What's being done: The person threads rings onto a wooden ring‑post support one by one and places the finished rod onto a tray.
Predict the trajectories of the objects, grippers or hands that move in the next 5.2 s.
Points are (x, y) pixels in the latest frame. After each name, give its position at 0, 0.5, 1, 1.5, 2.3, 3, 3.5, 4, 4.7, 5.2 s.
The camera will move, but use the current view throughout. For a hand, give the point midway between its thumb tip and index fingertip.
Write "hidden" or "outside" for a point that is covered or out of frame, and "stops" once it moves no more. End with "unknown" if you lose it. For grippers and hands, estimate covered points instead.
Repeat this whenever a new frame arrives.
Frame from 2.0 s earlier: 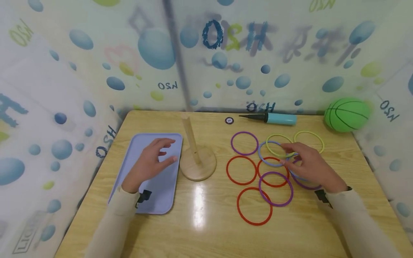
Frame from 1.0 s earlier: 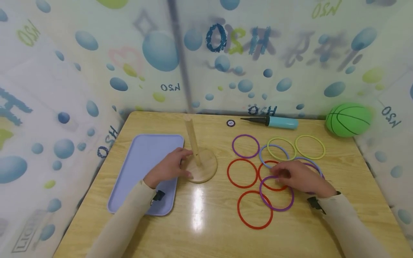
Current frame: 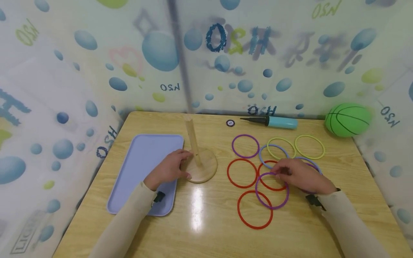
purple ring: (272, 191) (266, 184) (264, 172) (259, 161) (243, 142) (204, 128) (203, 130) (194, 133) (202, 152) (207, 161)
right hand: (270, 175) (268, 170) (270, 160) (269, 150) (255, 132) (219, 120) (212, 123) (206, 126) (211, 142) (213, 151)

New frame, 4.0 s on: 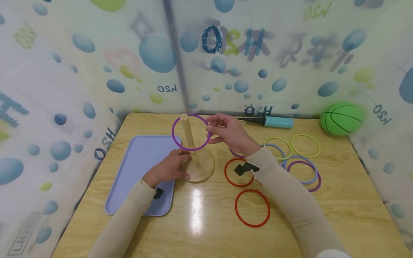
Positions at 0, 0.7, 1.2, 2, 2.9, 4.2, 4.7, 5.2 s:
purple ring: (191, 133) (200, 152) (204, 161) stops
purple ring: (242, 147) (242, 147) (242, 147) (242, 147) (242, 147) (238, 151) (236, 148) (233, 144)
right hand: (202, 125) (208, 142) (210, 150) (213, 156) (231, 138) (239, 140) (238, 139) (237, 134)

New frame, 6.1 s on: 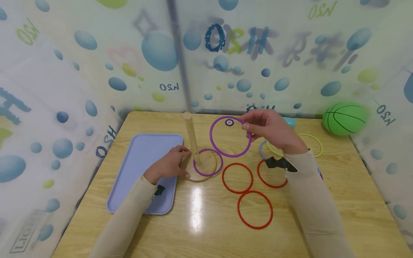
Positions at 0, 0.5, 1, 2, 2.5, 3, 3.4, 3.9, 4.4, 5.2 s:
purple ring: (231, 136) (215, 119) (200, 122) (207, 148) (208, 155) (209, 160) stops
right hand: (238, 124) (227, 110) (212, 115) (215, 140) (215, 148) (215, 153) (218, 153) (224, 151) (244, 154) (287, 163)

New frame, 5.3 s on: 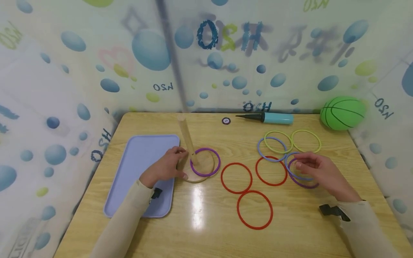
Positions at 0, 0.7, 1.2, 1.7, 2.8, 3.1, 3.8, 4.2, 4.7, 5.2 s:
purple ring: (304, 173) (304, 173) (306, 174) (308, 175) (331, 154) (334, 144) (318, 131) (304, 124) (279, 123) (245, 120)
right hand: (292, 161) (317, 164) (313, 169) (315, 170) (342, 150) (346, 145) (333, 131) (318, 124) (291, 121) (260, 115)

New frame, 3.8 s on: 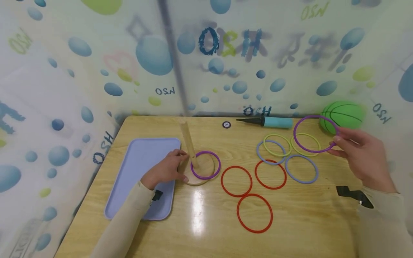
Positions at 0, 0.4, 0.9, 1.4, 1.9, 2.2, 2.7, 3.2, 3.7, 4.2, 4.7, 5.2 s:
purple ring: (316, 134) (302, 128) (278, 126) (245, 123) (212, 119) (199, 122) (193, 123) (200, 140) (204, 155) (206, 163) stops
right hand: (332, 135) (316, 127) (290, 124) (259, 118) (227, 111) (214, 114) (207, 117) (210, 132) (212, 146) (213, 155) (213, 156) (219, 156)

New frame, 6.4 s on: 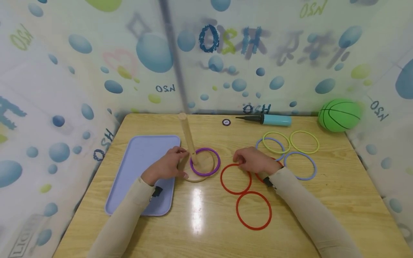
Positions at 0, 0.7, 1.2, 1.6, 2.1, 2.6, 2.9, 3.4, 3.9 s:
red ring: (236, 178) (235, 172) (232, 166) (226, 158) (221, 146) (215, 139) (209, 133) (203, 126) (197, 121)
right hand: (234, 164) (234, 160) (236, 153) (233, 146) (230, 136) (226, 129) (222, 124) (215, 117) (210, 113)

